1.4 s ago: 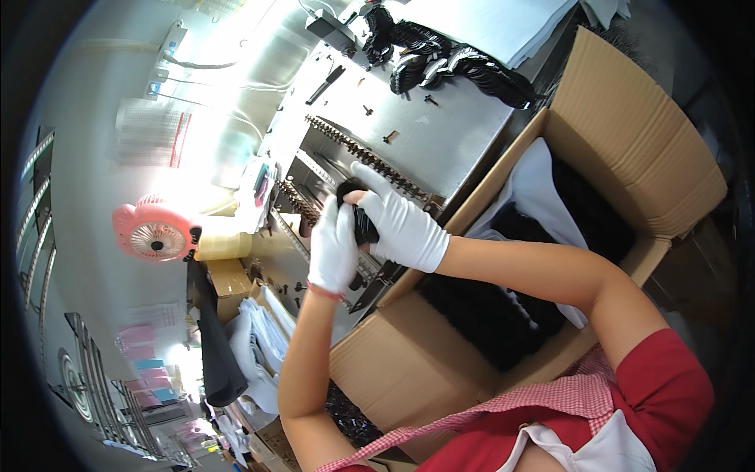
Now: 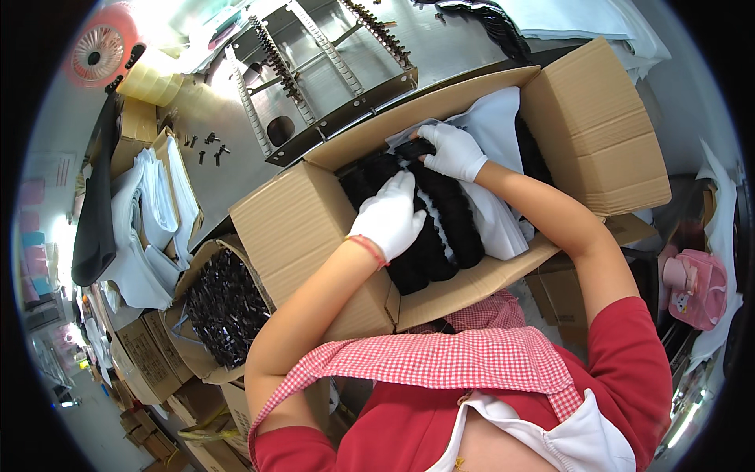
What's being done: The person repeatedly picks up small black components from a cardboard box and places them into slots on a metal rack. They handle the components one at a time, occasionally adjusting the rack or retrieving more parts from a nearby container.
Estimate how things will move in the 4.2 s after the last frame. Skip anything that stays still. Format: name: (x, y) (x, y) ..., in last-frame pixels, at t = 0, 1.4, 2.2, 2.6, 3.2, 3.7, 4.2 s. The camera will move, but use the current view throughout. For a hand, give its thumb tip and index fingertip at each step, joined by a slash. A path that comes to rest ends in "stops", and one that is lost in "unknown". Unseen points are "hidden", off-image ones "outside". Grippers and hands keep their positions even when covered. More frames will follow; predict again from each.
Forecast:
empty slotted metal rack: (316, 73) (316, 73) (316, 73) (316, 73) (309, 63) (149, 122) (131, 288)
white liner sheet: (493, 177) (493, 177) (484, 192) (481, 189) (473, 184) stops
left hand: (421, 211)/(406, 174) (423, 160)/(410, 149) (410, 155)/(403, 154) (427, 146)/(411, 151) (332, 194)/(319, 181) (165, 156)/(64, 168) (136, 307)/(95, 295)
right hand: (423, 155)/(416, 136) (439, 148)/(438, 141) (432, 143)/(433, 130) (443, 137)/(446, 128) (356, 109)/(364, 89) outside/(227, 24) (228, 96)/(232, 106)

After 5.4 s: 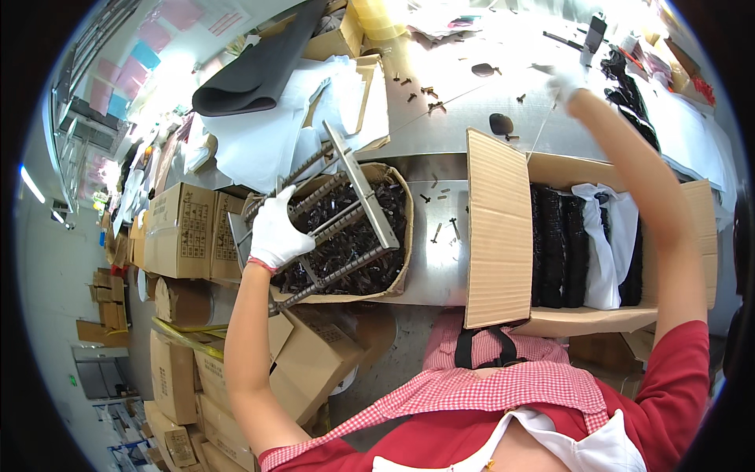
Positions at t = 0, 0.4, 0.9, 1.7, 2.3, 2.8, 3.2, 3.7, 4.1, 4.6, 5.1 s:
empty slotted metal rack: (316, 222) (305, 181) (594, 146) outside outside outside outside hidden hidden hidden hidden
metal rack loaded with dark lenses: hidden hidden hidden outside outside outside outside outside (702, 178) (585, 80) (573, 58)
thin metal rods: (543, 112) (725, 176) hidden hidden hidden hidden hidden hidden hidden hidden hidden
left hand: (305, 234)/(289, 187) (285, 196)/(268, 135) (563, 146)/(594, 79) (594, 319)/(619, 335) (617, 333)/(623, 329) (618, 333)/(624, 329) (613, 321)/(621, 320) (676, 419)/(683, 429) unknown

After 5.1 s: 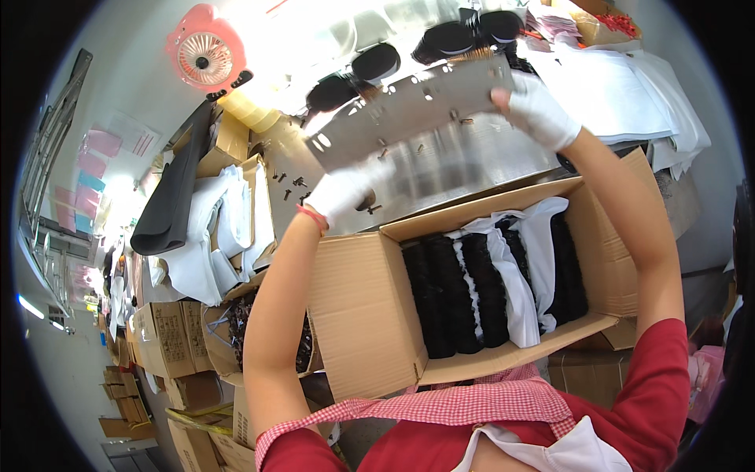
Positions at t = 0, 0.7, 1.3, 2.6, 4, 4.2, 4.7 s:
metal rack loaded with dark lenses: (407, 94) (422, 126) stops
loose dark lens: (365, 201) hidden hidden (241, 350) hidden hidden hidden
loose dark lens: hidden (334, 144) (341, 136) (230, 330) hidden hidden hidden
small black clip: (374, 209) (297, 240) (243, 264) hidden hidden hidden hidden
left hand: (364, 169)/(353, 149) (362, 233)/(365, 220) (257, 262)/(259, 250) (255, 349)/(241, 329) (459, 255)/(458, 236) (457, 250)/(458, 236) (479, 192)/(478, 168)
right hand: (492, 92)/(473, 88) (427, 177)/(441, 168) (342, 128)/(343, 122) (226, 334)/(233, 321) (480, 236)/(480, 234) (508, 185)/(514, 174) (501, 138)/(489, 104)

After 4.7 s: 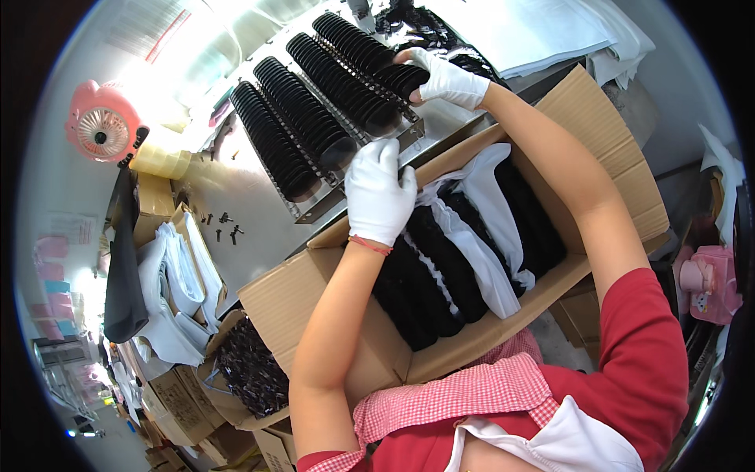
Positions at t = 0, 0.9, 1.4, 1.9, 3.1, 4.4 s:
stack of dark lenses: (403, 80) (393, 158) (446, 177) (450, 180) (404, 212) hidden
single dark tinted lens: hidden (316, 165) (325, 184) (435, 242) hidden hidden
left hand: (404, 168)/(392, 142) (342, 160)/(362, 140) (362, 190)/(363, 195) (447, 257)/(448, 274) (239, 397)/(241, 394) (446, 204)/(441, 201)
right hand: (412, 99)/(389, 67) (407, 170)/(378, 143) (451, 179)/(434, 164) (457, 189)/(447, 183) (409, 217)/(404, 210) (459, 188)/(450, 177)

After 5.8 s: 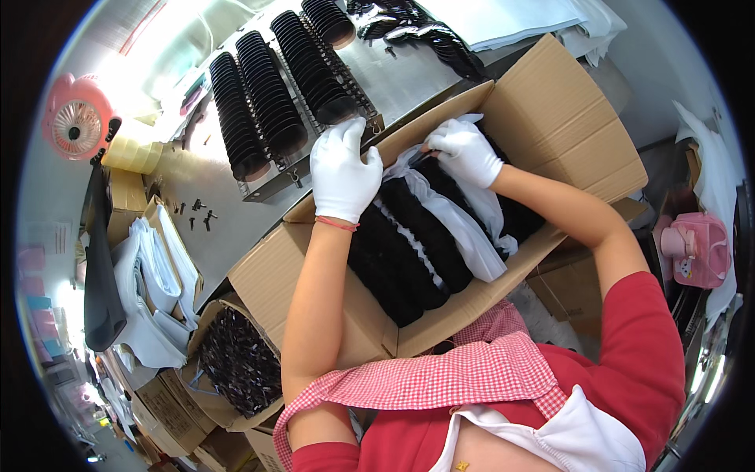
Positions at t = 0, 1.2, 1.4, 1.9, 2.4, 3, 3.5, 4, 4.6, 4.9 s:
stack of dark lenses: (335, 28) (333, 28) (332, 33) (337, 32) (435, 152) (430, 158) (429, 159) hidden hidden hidden
left hand: (371, 147)/(363, 121) (375, 154)/(364, 124) (376, 156)/(364, 124) (374, 151)/(368, 121) (369, 148)/(365, 121) (370, 148)/(366, 122) (370, 148)/(366, 123) (323, 120)/(295, 82) (357, 116)/(326, 107) (326, 107)/(311, 102)
right hand: (437, 154)/(431, 150) (340, 38)/(333, 17) (339, 43)/(337, 20) (339, 36)/(321, 26) (442, 152)/(431, 147) (431, 159)/(425, 156) (434, 157)/(435, 155) (415, 173)/(420, 165) (338, 180)/(317, 153) (335, 184)/(324, 145)

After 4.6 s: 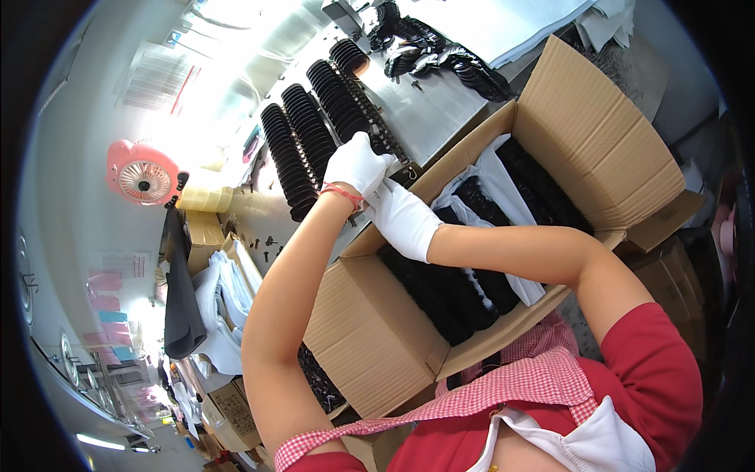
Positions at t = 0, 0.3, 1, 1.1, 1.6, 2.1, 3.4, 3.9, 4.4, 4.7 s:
stack of dark lenses: (376, 147) (368, 166) (372, 186) (372, 185) (365, 175) (354, 174) (451, 296) (463, 223) (425, 212) (429, 208)
left hand: (391, 160)/(365, 153) (361, 157)/(348, 154) (360, 135)/(329, 108) (363, 133)/(332, 114) (338, 132)/(327, 125) (323, 117)/(313, 107) (446, 264)/(448, 254) (455, 265)/(445, 243) (437, 246)/(430, 225) (445, 246)/(438, 218)
right hand: (385, 219)/(364, 196) (382, 223)/(367, 191) (373, 202)/(354, 184) (373, 204)/(356, 185) (358, 194)/(354, 157) (348, 193)/(346, 161) (451, 312)/(421, 264) (470, 235)/(461, 215) (433, 214)/(422, 204) (438, 208)/(427, 199)

